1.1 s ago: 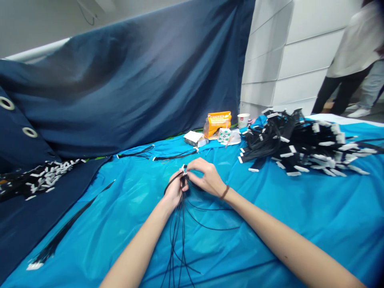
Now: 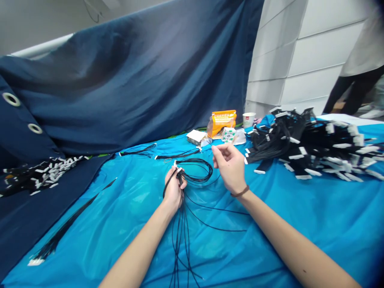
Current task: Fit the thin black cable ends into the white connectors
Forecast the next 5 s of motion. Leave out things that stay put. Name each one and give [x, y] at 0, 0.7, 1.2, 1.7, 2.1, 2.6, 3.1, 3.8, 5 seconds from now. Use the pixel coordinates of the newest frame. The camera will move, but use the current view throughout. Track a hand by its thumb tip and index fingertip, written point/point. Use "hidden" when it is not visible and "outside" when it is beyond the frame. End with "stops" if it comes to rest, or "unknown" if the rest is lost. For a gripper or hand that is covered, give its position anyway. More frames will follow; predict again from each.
black cable bundle with white connectors: [182, 183] [185, 183] [186, 183] [185, 184] [187, 184] [190, 185] [179, 184] [179, 187] [184, 186]
left hand: [178, 164]/[180, 168] [179, 167]/[182, 171] [179, 167]/[183, 171] [180, 166]/[184, 171] [183, 167]/[188, 172] [187, 167]/[191, 172] [176, 165]/[174, 166] [183, 170]/[181, 171] [186, 172]/[186, 172]
right hand: [213, 148]/[214, 152] [191, 172]/[193, 179] [191, 172]/[193, 177] [191, 173]/[191, 177] [193, 171]/[192, 174] [193, 170]/[192, 173] [186, 186]/[181, 184] [188, 180]/[183, 179] [188, 179]/[188, 179]

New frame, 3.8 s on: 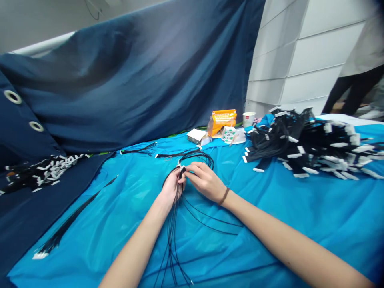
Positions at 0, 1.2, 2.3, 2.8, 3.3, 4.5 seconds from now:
left hand: [183, 168]/[181, 169] [186, 170]/[186, 170] [183, 169]/[183, 168] [181, 162]/[180, 169] [176, 160]/[178, 168] [179, 161]/[182, 169]
right hand: [188, 178]/[183, 176] [188, 177]/[188, 176] [202, 151]/[199, 153] [195, 162]/[193, 165] [194, 167]/[197, 172] [193, 167]/[191, 169]

